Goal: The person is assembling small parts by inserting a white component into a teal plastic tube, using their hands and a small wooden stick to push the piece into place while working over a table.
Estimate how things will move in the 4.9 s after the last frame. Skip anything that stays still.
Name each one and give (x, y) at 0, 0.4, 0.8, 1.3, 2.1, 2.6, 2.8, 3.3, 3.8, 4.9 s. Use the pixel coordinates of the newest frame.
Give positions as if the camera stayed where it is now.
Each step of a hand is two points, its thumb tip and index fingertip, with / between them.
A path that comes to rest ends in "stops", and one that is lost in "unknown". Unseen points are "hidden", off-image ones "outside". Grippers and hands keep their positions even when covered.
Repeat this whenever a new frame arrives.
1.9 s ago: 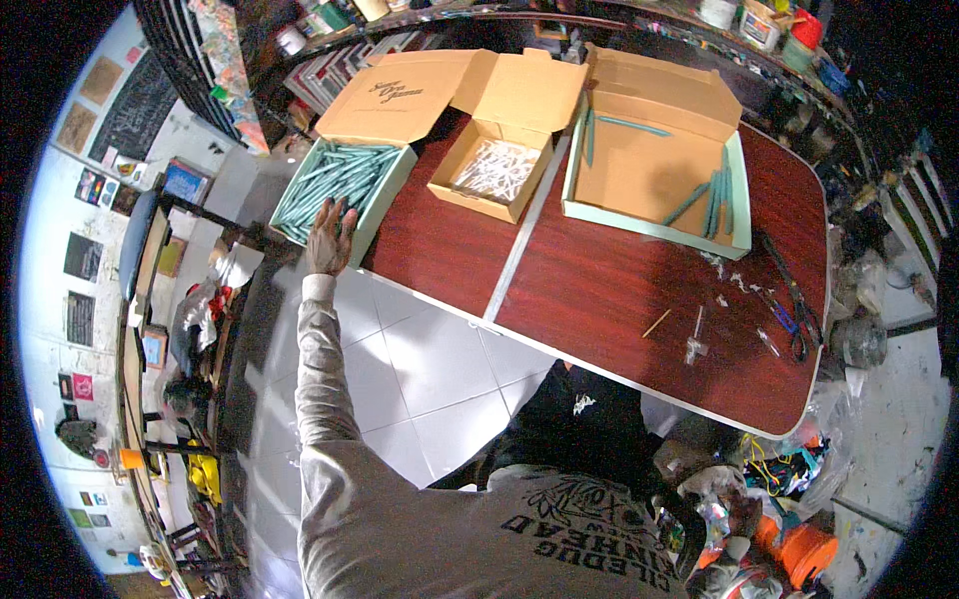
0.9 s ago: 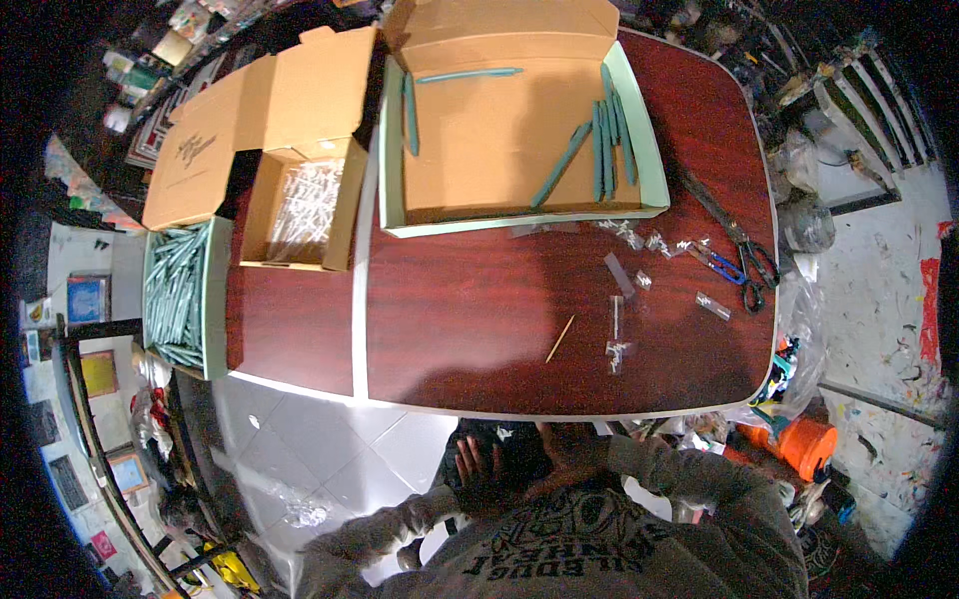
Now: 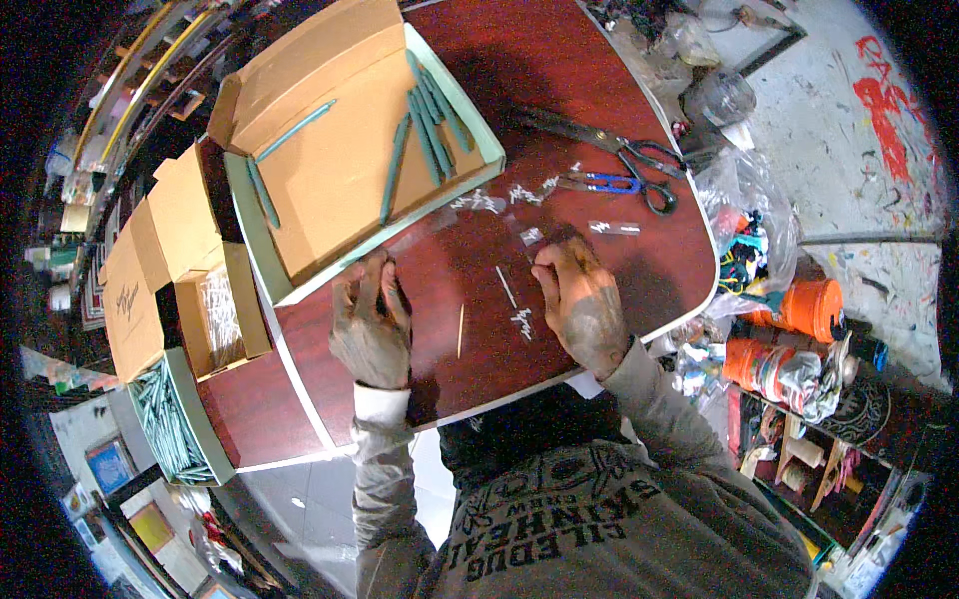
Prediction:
clear plastic strip: (521, 240) (652, 259) hidden hidden hidden hidden hidden hidden hidden hidden
clear plastic strip: (399, 244) (417, 243) (433, 218) (712, 349) hidden hidden hidden hidden hidden hidden
clear plastic strip: (442, 220) (442, 220) (442, 220) (442, 220) (442, 220) (466, 216) (464, 221) (460, 222) (516, 164) hidden
left hand: (388, 268)/(381, 253) (408, 258)/(389, 257) (414, 250)/(407, 250) (717, 366)/(721, 350) (518, 330)/(519, 300) (451, 233)/(444, 220) (445, 239)/(440, 228) (437, 237)/(437, 221) (372, 231)/(354, 219) (274, 152)/(300, 134)
right hand: (544, 270)/(547, 257) (678, 297)/(684, 281) (704, 359)/(705, 353) (743, 352)/(721, 339) (724, 347)/(722, 348) (723, 293)/(727, 277) (688, 294)/(693, 275) (479, 235)/(471, 215) (535, 205)/(511, 200) (766, 262)/(765, 253)

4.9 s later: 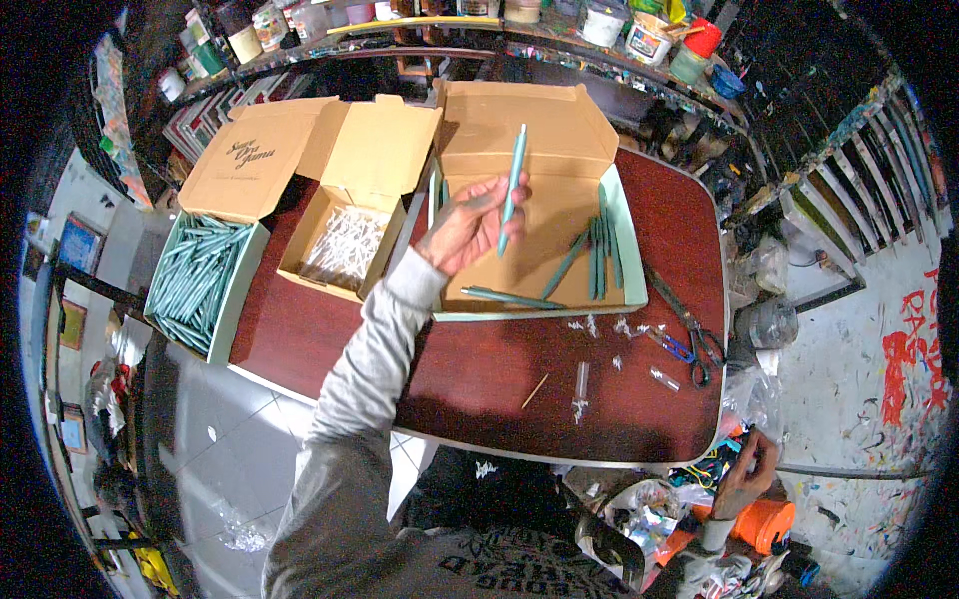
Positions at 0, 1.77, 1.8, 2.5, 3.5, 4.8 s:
teal pen: (512, 187) (340, 232) (340, 228) (324, 207) (304, 198) (691, 182)
left hand: (502, 180)/(526, 184) (361, 255)/(335, 236) (364, 252)/(339, 234) (343, 223)/(330, 223) (327, 192)/(328, 203) (690, 207)/(676, 202)
right hand: (749, 441)/(750, 436) (440, 238)/(442, 218) (437, 236)/(440, 217) (453, 238)/(453, 229) (690, 487)/(689, 489) (730, 176)/(715, 168)

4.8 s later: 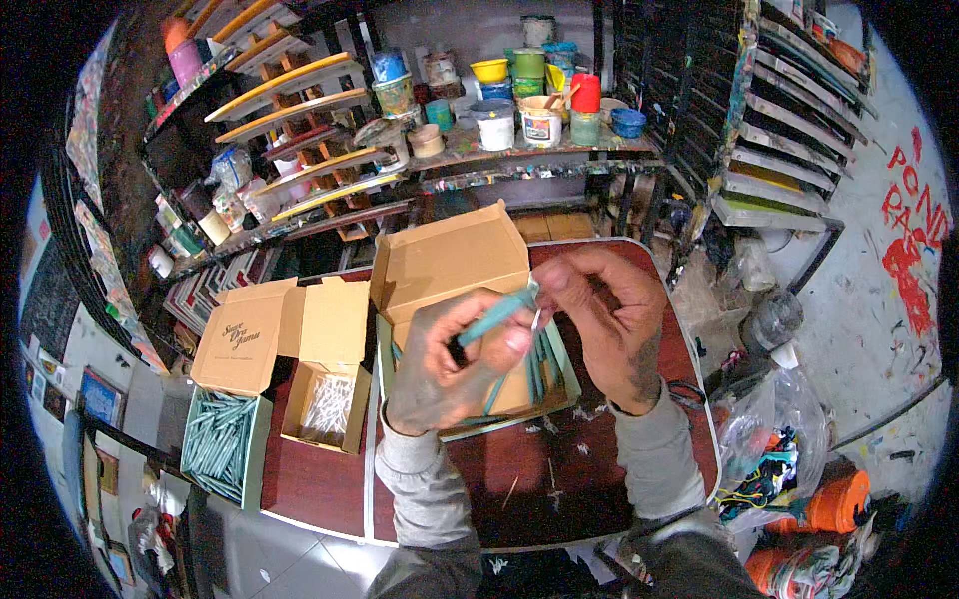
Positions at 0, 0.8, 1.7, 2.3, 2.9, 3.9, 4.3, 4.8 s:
teal pen: (496, 316) (456, 293) (501, 319) (559, 323) (570, 311) (541, 325) (497, 328) (510, 338)
clear strip with white decal: (535, 304) (519, 291) (521, 331) hidden hidden hidden (520, 342) (527, 349)
left hand: (523, 326)/(523, 321) (503, 293)/(502, 294) (508, 336)/(502, 333) (551, 354)/(525, 342) (561, 347)/(538, 334) (532, 357)/(530, 338) (512, 338)/(506, 336) (521, 344)/(510, 344)
right hand: (556, 276)/(546, 273) (539, 302)/(529, 308) (538, 332)/(528, 330) (595, 308)/(603, 304) (624, 278)/(623, 281) (550, 361)/(556, 325) (538, 351)/(528, 335) (539, 351)/(538, 341)

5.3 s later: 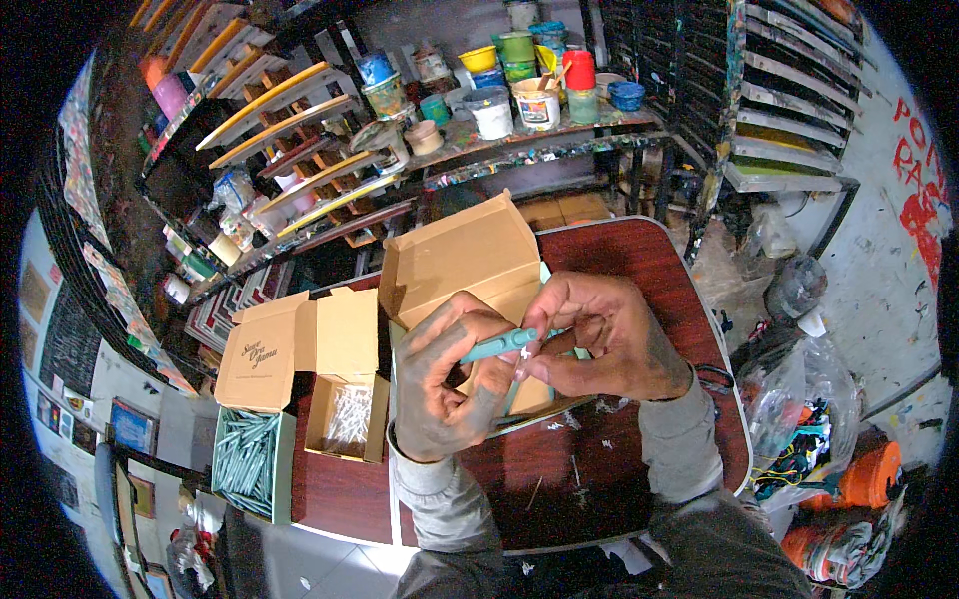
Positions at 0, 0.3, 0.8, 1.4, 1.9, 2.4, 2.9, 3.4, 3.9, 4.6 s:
teal pen: (499, 346) (498, 348) (504, 352) (484, 327) (492, 365) (500, 368) stops
left hand: (519, 352)/(506, 347) (517, 353)/(505, 347) (521, 355)/(509, 351) (513, 333)/(497, 340) (513, 360)/(497, 350) (504, 374)/(498, 351) (505, 375)/(496, 351) (506, 368)/(499, 348) stops
right hand: (533, 372)/(535, 345) (536, 360)/(535, 347) (531, 370)/(535, 344) (537, 354)/(540, 342) (542, 347)/(537, 354) (537, 369)/(536, 351) (539, 365)/(536, 346) (535, 380)/(536, 344) (543, 360)/(531, 346) (532, 369)/(540, 338)

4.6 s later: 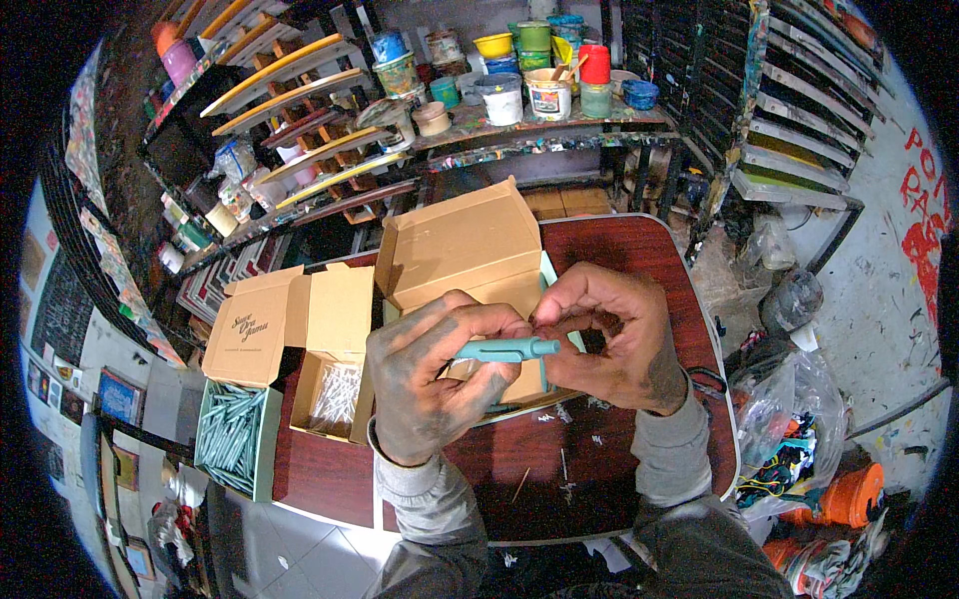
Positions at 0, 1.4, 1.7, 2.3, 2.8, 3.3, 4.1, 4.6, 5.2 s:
teal pen: (505, 350) (491, 343) (492, 346) (489, 361) (493, 363) (491, 363) (481, 365) (475, 375) (436, 352)
large black scissors: (704, 380) (704, 380) (704, 380) (704, 380) (704, 380) (704, 380) (704, 380) (704, 380) (685, 378)
left hand: (517, 349)/(508, 329) (506, 339)/(499, 329) (510, 341)/(499, 327) (519, 350)/(505, 321) (520, 348)/(506, 321) (520, 344)/(505, 322) (526, 359)/(512, 314) (513, 347)/(508, 316) (505, 342)/(472, 293)
right hand: (537, 355)/(547, 324) (541, 344)/(541, 320) (539, 349)/(543, 323) (539, 335)/(551, 307) (541, 337)/(548, 315) (537, 338)/(546, 314) (539, 340)/(551, 322) (543, 339)/(557, 299) (585, 316)/(579, 281)

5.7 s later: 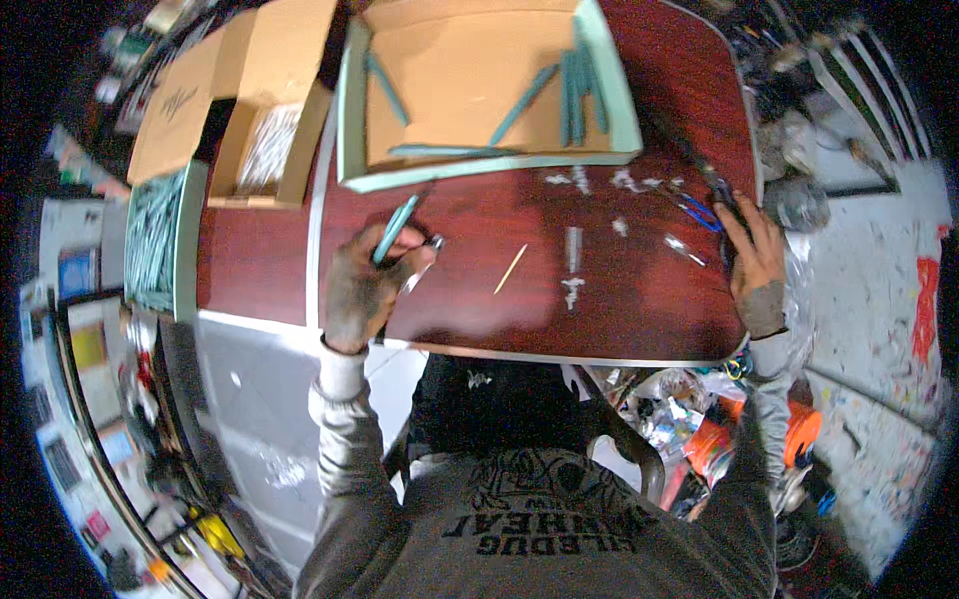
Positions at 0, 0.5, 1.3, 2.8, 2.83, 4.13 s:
large black scissors: (713, 180) (724, 155) (482, 147) (761, 197) (765, 196) (722, 216)
small wooden stick: (511, 268) (511, 268) (511, 268) (511, 268) (511, 268) (494, 258)
clear strip with white decal: (433, 244) (434, 223) (417, 222) (403, 214) (406, 216) (411, 221)
left hand: (433, 252)/(419, 245) (423, 243)/(409, 229) (401, 239)/(364, 233) (385, 251)/(377, 226) (383, 250)/(376, 225) (406, 239)/(388, 218)
right hand: (742, 244)/(734, 206) (735, 176)/(740, 158) (432, 195)/(463, 149) (760, 224)/(767, 217) (765, 223)/(772, 215) (518, 245)/(511, 237)

